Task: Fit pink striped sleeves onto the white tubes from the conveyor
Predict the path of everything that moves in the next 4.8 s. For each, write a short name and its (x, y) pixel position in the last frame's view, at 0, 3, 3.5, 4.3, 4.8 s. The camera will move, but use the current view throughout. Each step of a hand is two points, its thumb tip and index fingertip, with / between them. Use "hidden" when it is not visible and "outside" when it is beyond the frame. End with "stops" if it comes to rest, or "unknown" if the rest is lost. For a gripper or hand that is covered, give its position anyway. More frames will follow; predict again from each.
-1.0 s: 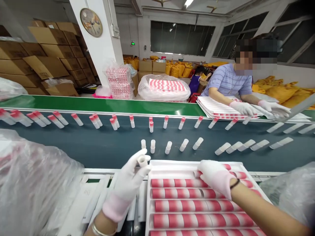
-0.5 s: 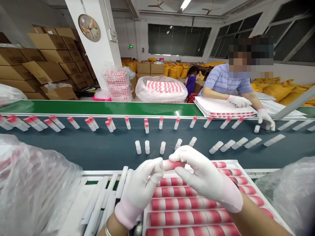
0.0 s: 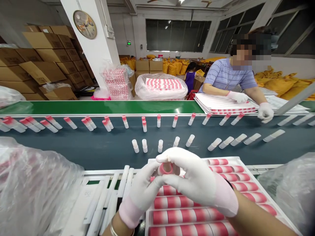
white tube: hidden (168, 146) (168, 146) (165, 141) (176, 147)
bunch of long white rolls: (111, 197) (110, 210) (111, 206) (131, 198) (131, 198)
left hand: (166, 174)/(169, 172) (111, 200)/(118, 188) (111, 198)/(113, 182) (166, 142)/(162, 137) (174, 149)/(175, 140)

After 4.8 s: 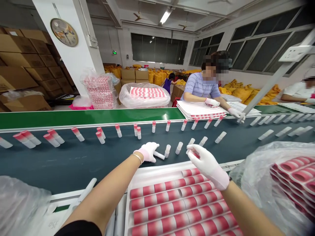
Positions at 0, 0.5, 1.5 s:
pink striped sleeve: (194, 153) (183, 161) (158, 184)
left hand: (158, 157)/(159, 147) (151, 162)/(155, 155) (161, 187)/(167, 182)
right hand: (189, 152)/(187, 150) (183, 163)/(180, 157) (156, 194)/(151, 180)

